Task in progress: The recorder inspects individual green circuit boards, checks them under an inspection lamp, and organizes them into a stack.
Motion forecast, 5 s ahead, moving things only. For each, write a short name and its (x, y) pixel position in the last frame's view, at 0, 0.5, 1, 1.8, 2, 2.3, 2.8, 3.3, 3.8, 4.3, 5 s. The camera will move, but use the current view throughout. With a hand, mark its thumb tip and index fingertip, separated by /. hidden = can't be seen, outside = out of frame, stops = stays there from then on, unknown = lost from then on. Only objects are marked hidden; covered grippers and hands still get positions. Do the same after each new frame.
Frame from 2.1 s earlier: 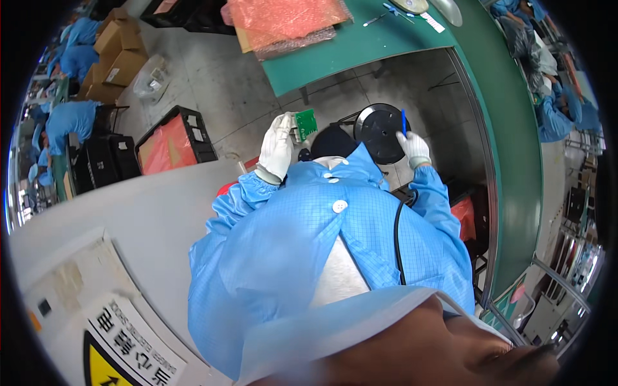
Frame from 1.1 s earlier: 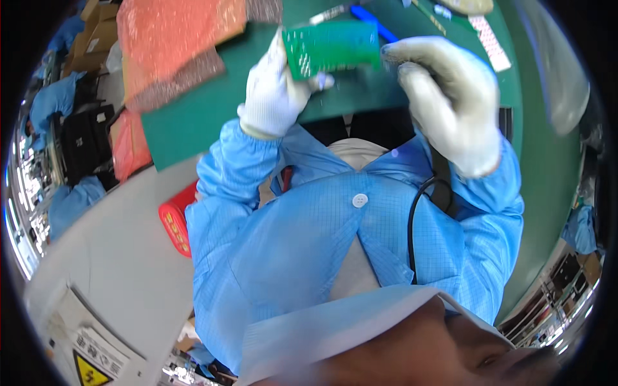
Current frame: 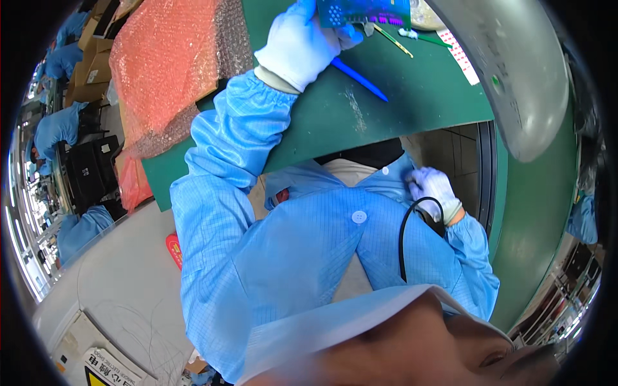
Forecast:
green circuit board: (365, 11) (375, 15) (371, 19) (382, 26) (384, 27) (384, 27) (390, 29) (352, 50) (276, 98) (279, 115) (279, 115)
left hand: outside outside (325, 3)/(370, 5) (325, 8)/(364, 4) (329, 7)/(370, 5) (328, 12)/(369, 5) (329, 5)/(368, 2) (305, 14)/(340, 16) (238, 90)/(244, 70) (256, 117)/(244, 95) (232, 114)/(218, 100)
right hand: (412, 183)/(412, 178) (370, 83)/(379, 33) (347, 67)/(346, 13) (366, 73)/(369, 15) (362, 74)/(364, 18) (362, 80)/(360, 21) (437, 135)/(442, 99) (416, 191)/(408, 179) (419, 181)/(412, 173) (420, 222)/(422, 217) (451, 188)/(445, 183)

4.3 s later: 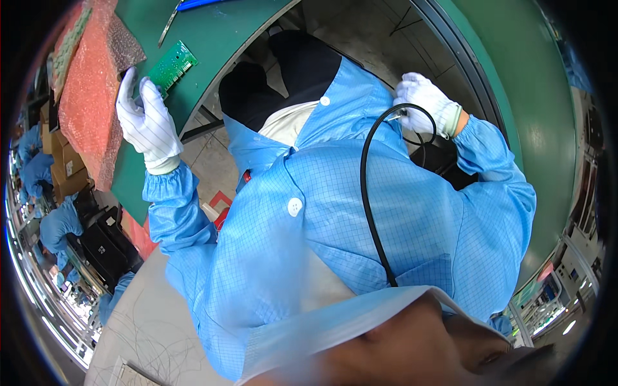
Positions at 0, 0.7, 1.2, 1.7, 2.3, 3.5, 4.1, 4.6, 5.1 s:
green circuit board: (170, 69) (170, 69) (170, 69) (170, 69) (170, 69) (170, 69) (179, 77) (141, 57) (191, 14)
blue pen: (201, 2) (201, 2) (201, 2) (201, 2) (201, 2) (201, 2) (201, 2) outside outside
left hand: (148, 81)/(133, 73) (137, 96)/(126, 93) (143, 89)/(132, 87) (143, 88)/(132, 87) unknown
right hand: (404, 116)/(404, 110) (419, 66)/(412, 67) (408, 60)/(409, 57) (410, 61)/(416, 55) (413, 59)/(415, 56) (417, 61)/(412, 62) (385, 15)/(381, 14) outside outside

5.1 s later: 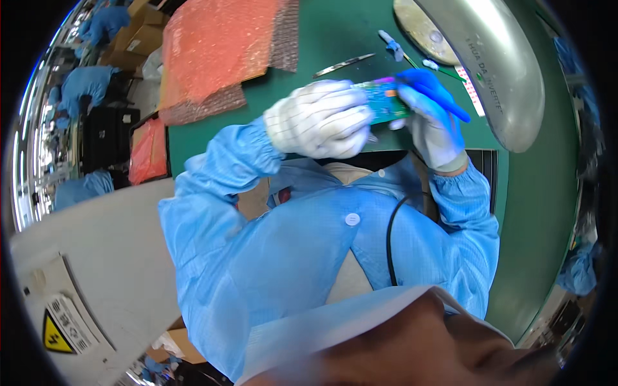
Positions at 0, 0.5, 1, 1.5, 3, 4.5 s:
green circuit board: (375, 101) (398, 71) (375, 57) (319, 29) (284, 72) (346, 76)
blue pen: (435, 97) (455, 75) (439, 67) (442, 80) hidden (435, 76)
thin brush with cloth-wrapped tip: (397, 50) (397, 50) (397, 50) (397, 50) hidden (414, 54)
left hand: (357, 130)/(369, 128) (353, 120)/(345, 77) (362, 93)/(330, 33) (328, 62)/(303, 24) (274, 98)/(238, 65) (341, 94)/(334, 56)
right hand: (411, 88)/(400, 75) (439, 66)/(429, 53) (423, 61)/(415, 38) (420, 59)/(418, 52) outside (428, 51)/(430, 44)

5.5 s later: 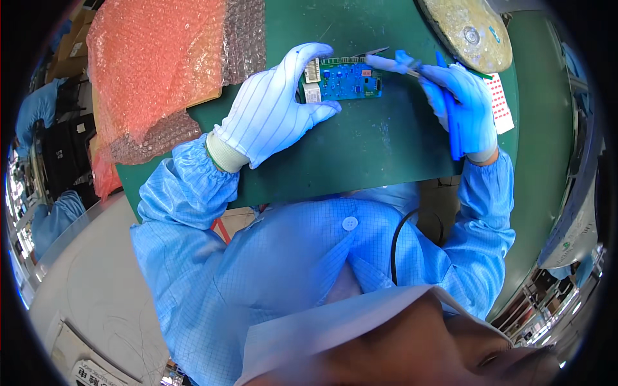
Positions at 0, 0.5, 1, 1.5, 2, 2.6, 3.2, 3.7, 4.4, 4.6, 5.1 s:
green circuit board: (343, 79) (342, 78) (341, 77) (340, 78) (338, 75) (400, 53) (375, 78) stops
blue pen: (450, 106) (440, 107) (443, 105) (444, 103) (430, 94) (512, 149) (488, 127) (472, 110) (479, 115) (469, 111) (492, 120)
thin brush with cloth-wrapped tip: (410, 69) (403, 67) (408, 64) (410, 66) (394, 60) (485, 74) (449, 82) (428, 76) (445, 83) (437, 80) (454, 84)
left hand: (334, 109)/(327, 53) (332, 107)/(326, 50) (330, 106)/(325, 48) (328, 102)/(320, 45) (324, 100)/(315, 44) (385, 101)/(361, 1) (359, 104)/(364, 44) (358, 99)/(360, 42) (360, 101)/(363, 43) stops
right hand: (423, 83)/(420, 68) (421, 85)/(417, 66) (426, 84)/(425, 65) (424, 80)/(420, 63) (409, 72)/(407, 55) (498, 99)/(505, 77) (463, 98)/(457, 75) (446, 89)/(436, 72) (460, 93)/(451, 73) (454, 94)/(443, 77) (465, 93)/(460, 73)

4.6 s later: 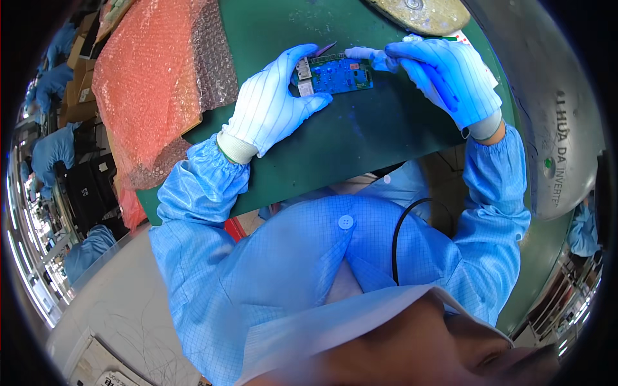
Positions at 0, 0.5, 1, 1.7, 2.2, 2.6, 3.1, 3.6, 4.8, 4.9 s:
blue pen: (434, 79) (458, 80) (451, 80) (429, 78) (440, 80) (446, 81) (433, 65) (432, 65) (443, 80) (443, 81)
thin brush with cloth-wrapped tip: (392, 59) (408, 57) (399, 57) (381, 54) (399, 57) (393, 52) (385, 51) (380, 47) (398, 48) (400, 48)
right hand: (412, 67)/(397, 54) (421, 62)/(410, 45) (413, 62)/(408, 51) (394, 63)/(389, 51) (409, 60)/(404, 49) (407, 60)/(407, 51) (400, 51)/(396, 44) (397, 50)/(391, 42) (412, 59)/(406, 44) (410, 59)/(405, 43)

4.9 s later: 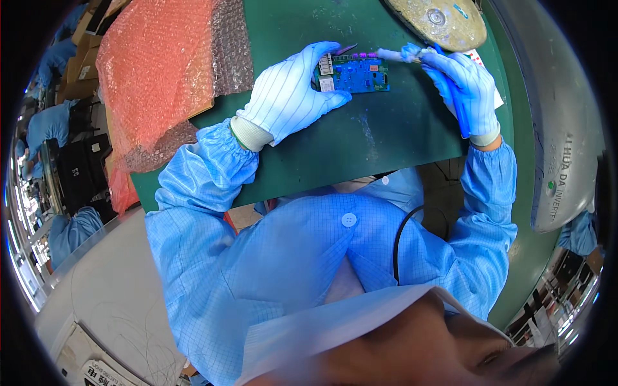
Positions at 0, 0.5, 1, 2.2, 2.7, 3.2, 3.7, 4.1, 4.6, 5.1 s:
green circuit board: hidden (353, 74) (372, 74) (374, 74) (359, 74) (361, 47) (369, 54) stops
blue pen: (455, 95) (444, 91) (462, 79) (460, 89) (460, 89) (484, 116) (475, 110) (462, 91) stops
thin brush with cloth-wrapped tip: (417, 58) (404, 56) (433, 60) (422, 57) (421, 55) (453, 43) (450, 44) (433, 43) stops
right hand: (425, 69)/(423, 53) (418, 70)/(411, 55) (448, 69)/(438, 55) (437, 63)/(429, 53) (437, 66)/(432, 55) (467, 81)/(455, 61) (462, 80)/(463, 56) (446, 64)/(445, 50) (442, 65)/(447, 54) (441, 67)/(444, 56)

